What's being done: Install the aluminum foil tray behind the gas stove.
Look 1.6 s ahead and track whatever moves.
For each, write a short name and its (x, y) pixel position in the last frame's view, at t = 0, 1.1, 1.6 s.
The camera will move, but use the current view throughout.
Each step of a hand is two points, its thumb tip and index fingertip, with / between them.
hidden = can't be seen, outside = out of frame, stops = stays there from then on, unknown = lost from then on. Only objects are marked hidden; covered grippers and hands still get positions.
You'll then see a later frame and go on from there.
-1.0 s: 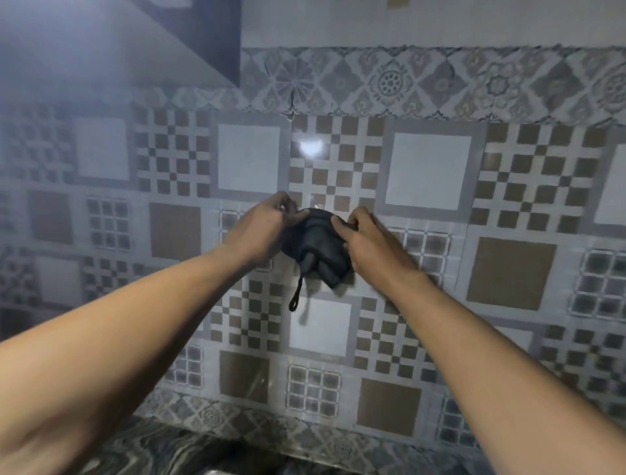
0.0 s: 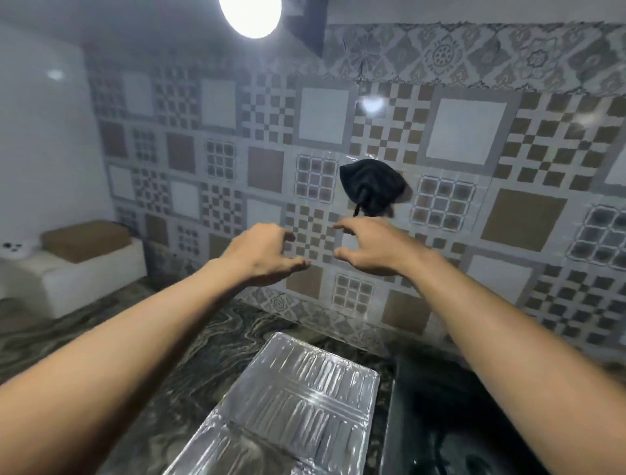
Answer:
folding aluminum foil tray: (289, 416) outside (272, 474)
left hand: (312, 261)/(292, 236) outside outside
right hand: (333, 250)/(335, 220) (254, 455)/(205, 406) (239, 436)/(208, 395)

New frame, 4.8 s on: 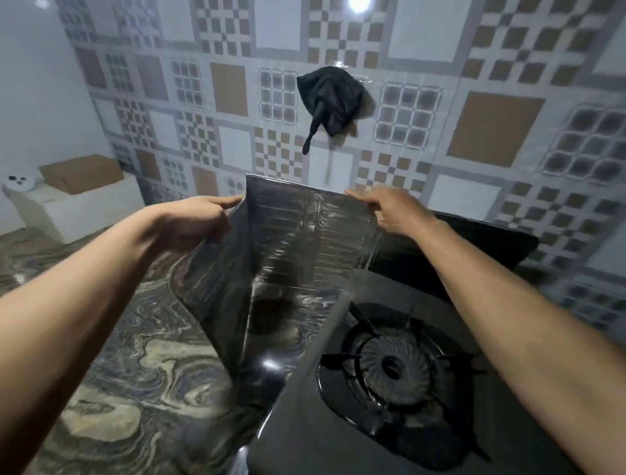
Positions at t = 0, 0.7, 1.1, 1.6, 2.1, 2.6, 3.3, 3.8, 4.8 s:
folding aluminum foil tray: (323, 240) (386, 243) (440, 253) (437, 250) (439, 244) (443, 245) (439, 250) (456, 255) (460, 253)
left hand: (213, 236)/(256, 199) (294, 229)/(327, 201) (344, 238)/(380, 217) (343, 252)/(352, 254) (336, 250)/(341, 243) (337, 252)/(340, 255) (349, 231)/(356, 191) (369, 233)/(373, 190) (469, 256)/(462, 209)
right hand: (380, 209)/(352, 192) (414, 222)/(390, 193) (473, 235)/(447, 203) (445, 235)/(431, 190) (351, 228)/(356, 192) (357, 231)/(367, 181) (415, 233)/(400, 201) (468, 249)/(452, 228) (561, 289)/(553, 243)

